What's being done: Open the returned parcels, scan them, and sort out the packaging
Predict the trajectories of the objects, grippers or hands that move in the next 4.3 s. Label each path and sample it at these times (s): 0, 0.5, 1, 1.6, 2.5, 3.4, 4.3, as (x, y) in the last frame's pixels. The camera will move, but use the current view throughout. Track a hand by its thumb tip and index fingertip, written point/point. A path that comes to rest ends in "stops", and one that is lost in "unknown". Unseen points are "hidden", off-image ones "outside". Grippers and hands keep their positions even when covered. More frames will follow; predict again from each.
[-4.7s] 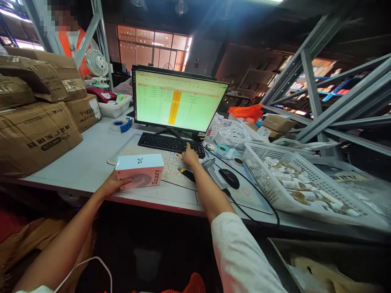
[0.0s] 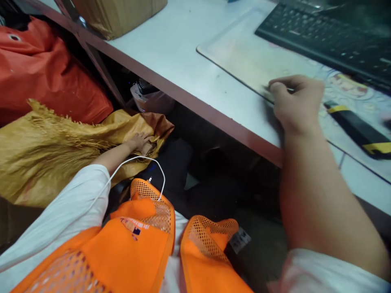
brown taped beauty parcel: (147, 146) (137, 151) (146, 142) outside outside (320, 20) (336, 12)
left hand: (144, 155)/(151, 138) (138, 162)/(146, 152) (137, 139)/(131, 121) (252, 62)/outside (249, 127)/(310, 106) (248, 57)/(233, 37) (250, 60)/(239, 26)
right hand: (272, 88)/(268, 83) (252, 140)/(237, 137) (227, 172)/(222, 170) outside unknown

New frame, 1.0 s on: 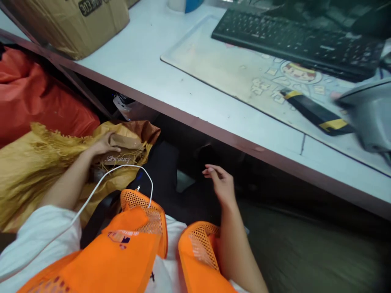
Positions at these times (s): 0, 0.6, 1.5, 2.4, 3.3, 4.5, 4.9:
gray barcode scanner: (370, 114) (370, 114) hidden hidden outside stops
black and yellow utility knife: (315, 112) (315, 112) (315, 112) (315, 112) (315, 112) hidden (331, 76)
brown taped beauty parcel: (124, 150) outside (325, 37) (240, 21) (247, 13) outside outside
left hand: (122, 148)/(115, 131) (182, 68)/outside (214, 122)/(243, 98) (198, 61)/(186, 44) (199, 63)/(188, 35) (209, 58)/outside (211, 31)/outside
right hand: (208, 167)/(205, 165) outside outside (345, 57)/(349, 43) (293, 75)/(307, 66) unknown

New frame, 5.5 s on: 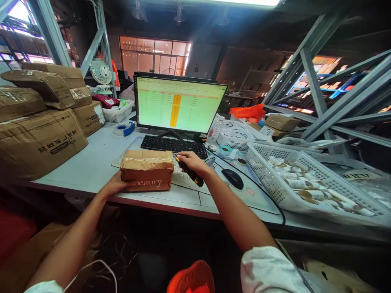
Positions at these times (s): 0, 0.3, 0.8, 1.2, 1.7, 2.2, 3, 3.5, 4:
black and yellow utility knife: (190, 172) (191, 179) (192, 188) (173, 144) (166, 150) (174, 161) (185, 178) stops
left hand: (138, 182)/(136, 169) (138, 184)/(137, 173) (137, 183)/(136, 170) (136, 184)/(135, 164) (136, 183)/(135, 166) (135, 177)/(127, 155) (149, 172)/(151, 168) (149, 173)/(151, 169) (155, 173)/(154, 162)
right hand: (177, 157)/(174, 159) (176, 163)/(173, 165) (179, 173)/(176, 177) (151, 154)/(147, 154) (142, 166)/(148, 165) (192, 170)/(190, 171) (154, 163)/(151, 153) (153, 149)/(155, 149) (155, 147)/(159, 155)

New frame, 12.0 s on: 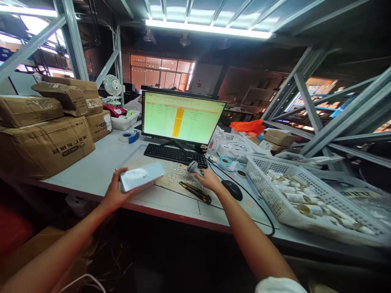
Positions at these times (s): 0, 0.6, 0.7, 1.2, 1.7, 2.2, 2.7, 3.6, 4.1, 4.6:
gray barcode scanner: (196, 170) (207, 183) stops
white and blue beauty product box: (142, 177) (136, 171) (136, 171) (133, 171) (132, 171) (132, 171) (133, 171) (136, 170) stops
left hand: (135, 188)/(127, 170) (129, 172)/(126, 168) (129, 172)/(126, 169) (128, 172)/(123, 172) (127, 172)/(123, 172) (127, 172)/(124, 171) (127, 171)/(124, 171) stops
right hand: (194, 175)/(198, 174) (224, 183)/(226, 176) (226, 185)/(227, 178) (227, 184)/(229, 178) (227, 186)/(227, 180) (226, 187)/(226, 181) (227, 187)/(226, 181) (225, 188)/(223, 181) stops

